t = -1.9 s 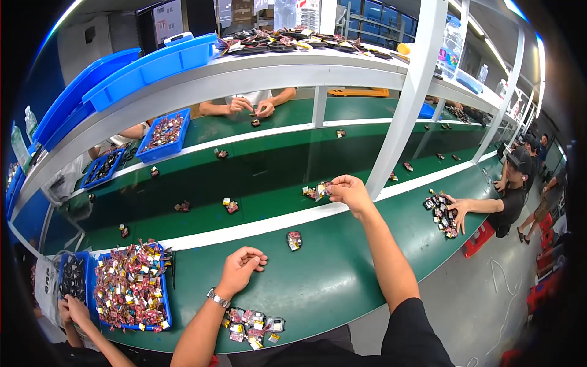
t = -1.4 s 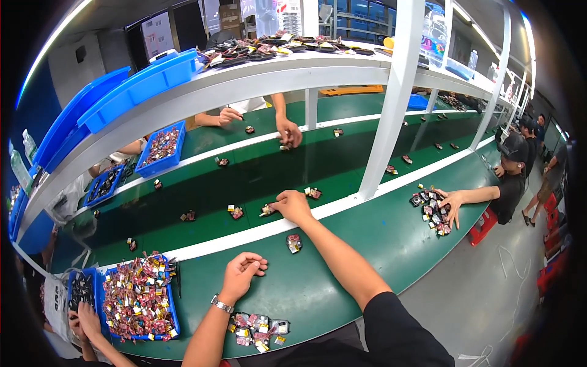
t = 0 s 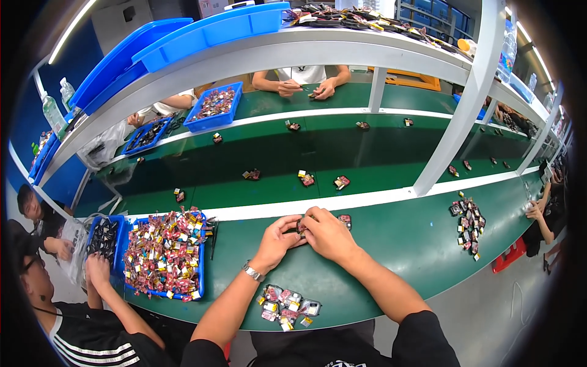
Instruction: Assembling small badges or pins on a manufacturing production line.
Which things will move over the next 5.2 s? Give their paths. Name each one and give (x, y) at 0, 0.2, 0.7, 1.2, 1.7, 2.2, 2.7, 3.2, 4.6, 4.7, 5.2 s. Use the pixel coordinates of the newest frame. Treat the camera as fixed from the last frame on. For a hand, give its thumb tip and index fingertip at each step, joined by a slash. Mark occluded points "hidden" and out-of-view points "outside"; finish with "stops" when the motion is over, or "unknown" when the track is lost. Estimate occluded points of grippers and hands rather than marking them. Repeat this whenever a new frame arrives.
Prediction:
small black casing with pink circuit board: (301, 228) (301, 229) (304, 232) (306, 230) (308, 228) (306, 226) (304, 228) (302, 227) (383, 154) (393, 153) (415, 161)
right hand: (308, 233)/(308, 225) (309, 233)/(307, 226) (309, 237)/(306, 231) (307, 235)/(308, 233) (302, 236)/(303, 232) (302, 237)/(300, 230) (299, 239)/(295, 230) (303, 231)/(300, 223) (379, 152)/(379, 149) (392, 152)/(395, 152) (371, 174)/(380, 170)

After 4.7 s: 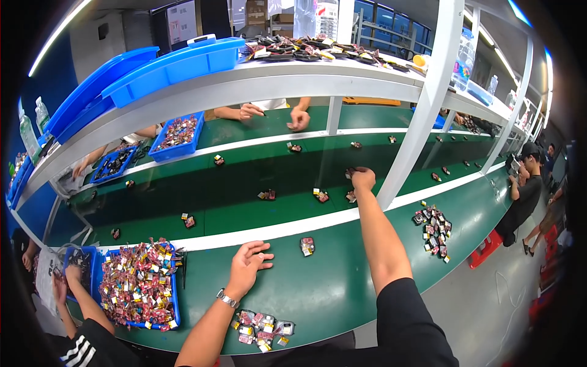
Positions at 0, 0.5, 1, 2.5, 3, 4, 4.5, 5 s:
small black casing with pink circuit board: (350, 172) (370, 178) (370, 178) (370, 178) (370, 178) (370, 178) hidden hidden
small black casing with circuit board and yellow battery: (321, 195) (321, 195) (339, 204) (234, 260) (244, 257) (262, 258) (283, 255) (275, 256)
right hand: (352, 171)/(355, 170) (332, 194)/(341, 189) (317, 210)/(319, 202) (273, 257)/(267, 250) stops

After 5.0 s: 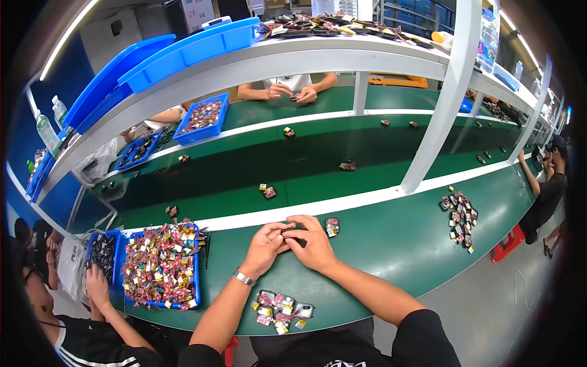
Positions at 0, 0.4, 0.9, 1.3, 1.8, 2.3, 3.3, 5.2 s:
small black casing with circuit board and yellow battery: (287, 236) (283, 233) (284, 233) (285, 233) (376, 170) stops
small black casing with pink circuit board: (348, 166) (348, 166) (348, 166) (348, 166) (345, 159) (346, 176) (288, 239) (287, 234)
right hand: (290, 241)/(287, 234) (287, 239)/(286, 231) (288, 236)/(287, 231) (287, 231)/(288, 224) (343, 157)/(351, 155) (349, 173)/(353, 167) (301, 242)/(299, 241) (294, 242)/(289, 236)

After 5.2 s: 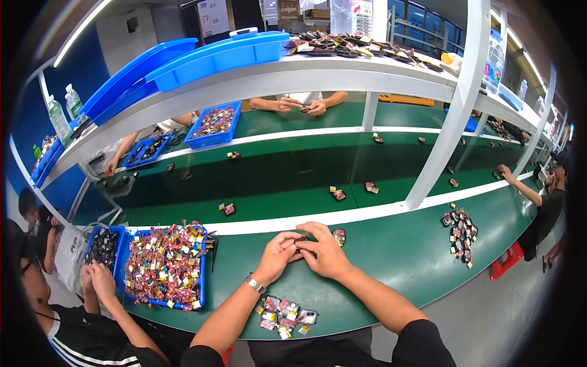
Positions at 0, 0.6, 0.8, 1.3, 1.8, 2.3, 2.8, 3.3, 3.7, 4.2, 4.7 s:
small black casing with pink circuit board: (301, 241) (290, 249) (291, 252) (282, 260) (297, 272) (318, 312) (372, 279) (374, 254) stops
small black casing with circuit board and yellow battery: (338, 194) (338, 194) (338, 194) (338, 194) (338, 194) (338, 194) (338, 194) (376, 194) (331, 239) (287, 276) (288, 274)
left hand: (296, 245)/(300, 235) (295, 244)/(300, 234) (295, 242)/(298, 233) (295, 241)/(299, 231) (294, 241)/(297, 232) (294, 235)/(297, 229) (277, 228)/(277, 220) (268, 239)/(271, 235) (285, 230)/(290, 227) (287, 239)/(291, 232) (292, 243)/(295, 231)
right hand: (304, 250)/(300, 244) (304, 248)/(300, 242) (303, 247)/(299, 240) (303, 242)/(303, 236) (302, 244)/(301, 237) (299, 238)/(302, 231) (324, 208)/(328, 201) (361, 193)/(373, 187) (338, 220)/(336, 204) (300, 244)/(296, 233) (300, 247)/(301, 243)

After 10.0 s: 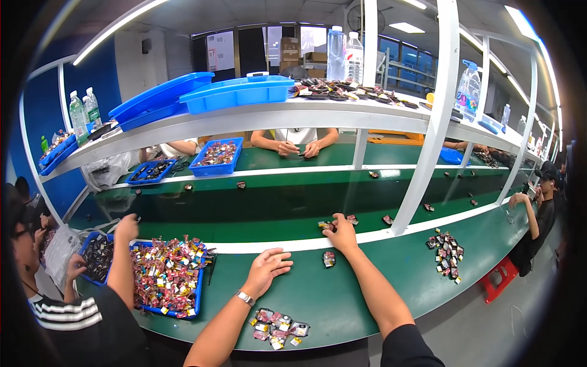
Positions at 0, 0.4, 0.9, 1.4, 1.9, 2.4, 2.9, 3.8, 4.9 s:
small black casing with circuit board and yellow battery: (327, 227) (290, 274) (290, 266) (292, 266) (295, 266) (295, 264) (298, 261) (295, 259) (292, 263)
left hand: (278, 258)/(282, 250) (284, 262)/(293, 259) (287, 265)/(291, 258) (290, 271)/(293, 259) (284, 266)/(289, 258) stops
right hand: (323, 234)/(333, 219) (299, 277)/(288, 257) (297, 273)/(296, 267) (295, 272)/(295, 269) (292, 271)/(291, 267) (291, 272)/(288, 265) (293, 269)/(290, 263) stops

